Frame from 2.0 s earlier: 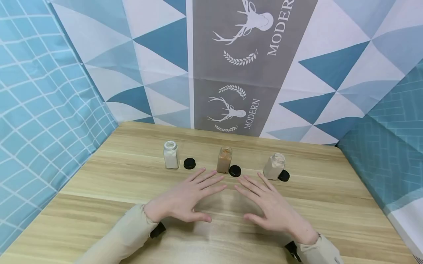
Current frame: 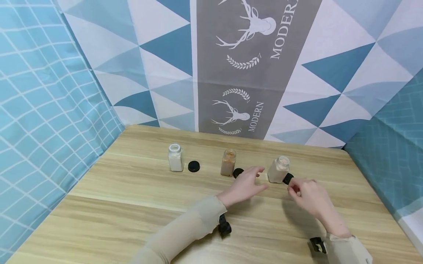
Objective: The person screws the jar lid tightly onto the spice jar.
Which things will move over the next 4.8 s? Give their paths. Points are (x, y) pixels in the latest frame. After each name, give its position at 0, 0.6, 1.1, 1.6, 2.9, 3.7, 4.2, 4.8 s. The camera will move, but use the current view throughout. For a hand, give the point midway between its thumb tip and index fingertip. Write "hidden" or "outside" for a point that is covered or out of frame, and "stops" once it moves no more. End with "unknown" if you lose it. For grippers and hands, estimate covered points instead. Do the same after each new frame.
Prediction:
black jar lid: (288, 178) (288, 178) (288, 178) (288, 180) (288, 180) (290, 178) (294, 166) (293, 158)
left hand: (264, 177) (271, 172) (273, 169) (274, 168) (271, 172) stops
right hand: (288, 192) (295, 184) (291, 175) (287, 176) (286, 182) (289, 178) (295, 166) (297, 157)

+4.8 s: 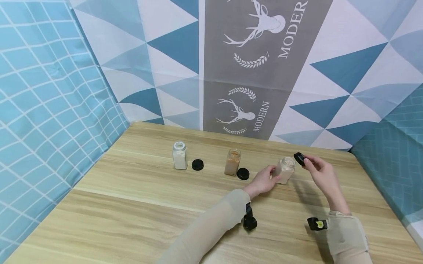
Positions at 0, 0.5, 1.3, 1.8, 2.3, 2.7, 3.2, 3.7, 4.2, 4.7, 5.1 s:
black jar lid: (299, 159) (295, 157) (289, 159) stops
right hand: (303, 158) (296, 157) (290, 160) (288, 162) (289, 162) (290, 162) (293, 161) stops

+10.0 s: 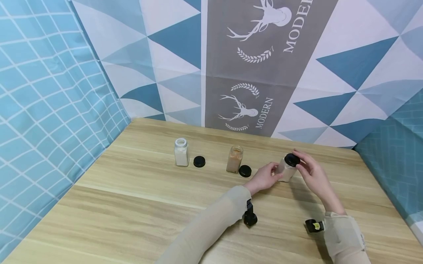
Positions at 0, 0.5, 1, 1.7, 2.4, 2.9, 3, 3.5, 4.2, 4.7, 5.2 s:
left hand: (279, 170) (279, 170) (280, 170) (280, 171) (279, 170) (278, 173) (277, 173) (275, 174) (268, 179) (254, 183) (233, 181)
right hand: (293, 159) (294, 159) (293, 161) (294, 161) (294, 162) (294, 161) (294, 160) (293, 160) (286, 164) (277, 165) (260, 161)

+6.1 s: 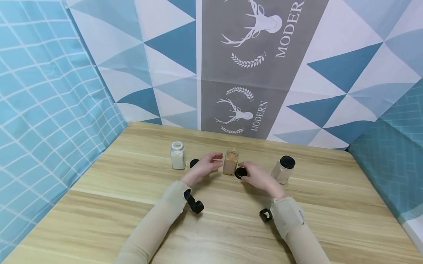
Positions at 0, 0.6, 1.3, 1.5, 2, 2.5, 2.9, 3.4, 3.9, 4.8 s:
black jar lid: (241, 173) (241, 174) (247, 161) (247, 157) (242, 149) (233, 149) stops
right hand: (238, 172) (238, 175) (244, 160) (243, 156) (240, 147) (230, 148) (228, 151) (229, 152) (230, 152) (232, 153)

